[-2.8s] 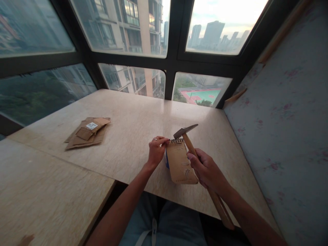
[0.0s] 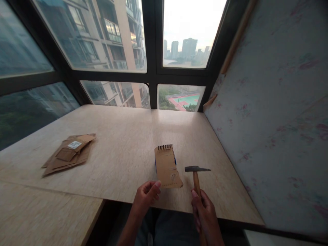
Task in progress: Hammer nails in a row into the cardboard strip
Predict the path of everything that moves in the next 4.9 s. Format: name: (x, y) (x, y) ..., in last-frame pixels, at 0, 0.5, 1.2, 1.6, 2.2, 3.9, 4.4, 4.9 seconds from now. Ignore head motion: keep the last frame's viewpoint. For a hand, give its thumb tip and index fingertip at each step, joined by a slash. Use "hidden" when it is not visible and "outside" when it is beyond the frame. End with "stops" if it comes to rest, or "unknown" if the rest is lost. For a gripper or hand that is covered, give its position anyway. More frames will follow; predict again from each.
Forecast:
wooden-handled hammer: (199, 202) (204, 212) (235, 222) (245, 217) (245, 205) (241, 208) stops
cardboard strip: (167, 167) (167, 169) (207, 178) (218, 176) (220, 176) (217, 175) stops
left hand: (159, 181)/(159, 188) (164, 184)/(165, 189) (202, 193)/(201, 200) (217, 187)/(213, 192) (217, 186)/(210, 197) unknown
right hand: (193, 191)/(193, 200) (198, 200)/(196, 201) (227, 203)/(223, 201) (239, 198)/(232, 195) (238, 193)/(232, 186) (170, 207)/(166, 201) unknown

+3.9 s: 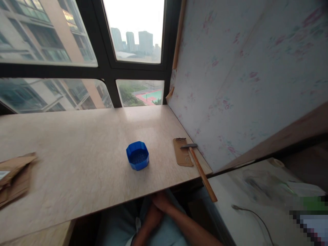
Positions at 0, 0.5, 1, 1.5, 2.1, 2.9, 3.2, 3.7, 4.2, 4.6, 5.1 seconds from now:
wooden-handled hammer: (200, 169) (200, 169) (200, 169) (200, 169) (199, 168) (190, 164) (103, 198) (47, 225) (49, 219) (30, 232) (22, 234)
cardboard strip: (182, 152) (182, 152) (182, 152) (182, 152) (183, 153) (152, 176) outside outside outside outside outside

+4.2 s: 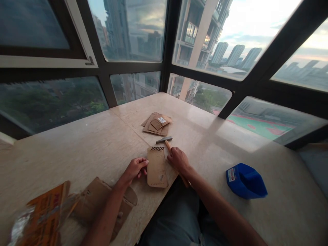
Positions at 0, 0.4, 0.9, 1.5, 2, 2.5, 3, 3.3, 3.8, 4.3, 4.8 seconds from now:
cardboard strip: (157, 167) (158, 167) (156, 170) (150, 176) (149, 174) stops
left hand: (150, 162)/(148, 164) (152, 160)/(150, 164) (150, 162)/(148, 165) (151, 158)/(150, 160) (148, 158)/(148, 160) (146, 157)/(147, 158) (146, 157)/(147, 158) (146, 158)/(146, 160) stops
right hand: (170, 155)/(170, 154) (169, 151)/(167, 146) (153, 150)/(153, 150) (149, 154)/(146, 152) (152, 145)/(149, 146) (154, 148)/(149, 148) (149, 152)/(147, 154) (151, 151)/(146, 155) (150, 152)/(149, 151) stops

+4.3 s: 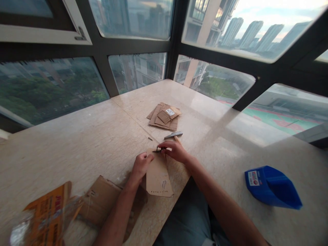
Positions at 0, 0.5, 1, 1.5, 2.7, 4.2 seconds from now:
cardboard strip: (158, 175) (159, 175) (156, 173) (157, 175) (157, 175) (218, 213)
left hand: (154, 156)/(154, 159) (154, 156)/(154, 159) (153, 155)/(152, 158) (153, 156)/(153, 159) (154, 157)/(154, 159) (223, 186)/(213, 180)
right hand: (162, 150)/(157, 148) (161, 150)/(158, 151) (163, 148)/(161, 148) (164, 146)/(164, 146) (162, 144)/(157, 144) (233, 177)/(226, 176)

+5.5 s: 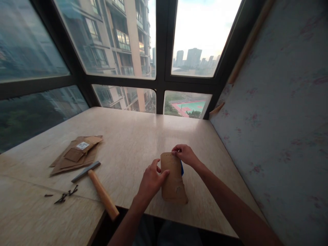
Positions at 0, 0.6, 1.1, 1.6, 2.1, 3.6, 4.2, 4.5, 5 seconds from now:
wooden-handled hammer: (100, 190) (100, 190) (100, 190) (100, 190) (100, 190) (100, 188) (109, 198) (119, 222) (127, 231)
left hand: (168, 169)/(161, 160) (167, 169)/(163, 160) (169, 165)/(167, 158) (168, 166)/(166, 161) (166, 165)/(164, 159) (54, 209)/(55, 210) (49, 210)/(54, 209) (47, 209)/(52, 209) (42, 208)/(48, 217)
right hand: (174, 152)/(172, 153) (176, 153)/(173, 154) (179, 150)/(176, 150) (177, 151)/(174, 154) (176, 154)/(174, 151) (104, 199)/(103, 194) (106, 212)/(105, 200) (112, 238)/(116, 223) outside/(127, 235)

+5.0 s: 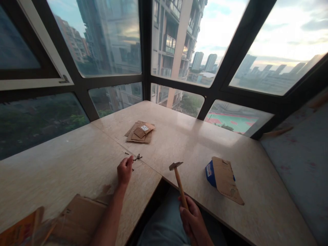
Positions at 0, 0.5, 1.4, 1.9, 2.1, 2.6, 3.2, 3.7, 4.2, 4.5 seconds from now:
wooden-handled hammer: (183, 197) (177, 189) (180, 193) (183, 197) (187, 199) (209, 205) (274, 216) (285, 195) (259, 189) (257, 190)
dark nail: (132, 160) (127, 159) (119, 156) (138, 151) (138, 150) (156, 146) (218, 154) (229, 154) (231, 158) (233, 159)
left hand: (132, 158)/(132, 164) (126, 158)/(126, 160) (119, 155)/(119, 156) (138, 150)/(136, 151) (138, 150)/(136, 150) (157, 145)/(154, 143) (218, 154)/(215, 151) (233, 155)/(228, 154) (233, 158)/(230, 152) (234, 161)/(233, 157)
right hand: (180, 205)/(179, 201) (173, 195)/(175, 196) (175, 201)/(177, 201) (179, 205)/(178, 204) (183, 207)/(181, 205) (203, 214)/(199, 213) (264, 224)/(257, 222) (277, 178)/(271, 185) (253, 173)/(250, 181) (249, 173)/(249, 183)

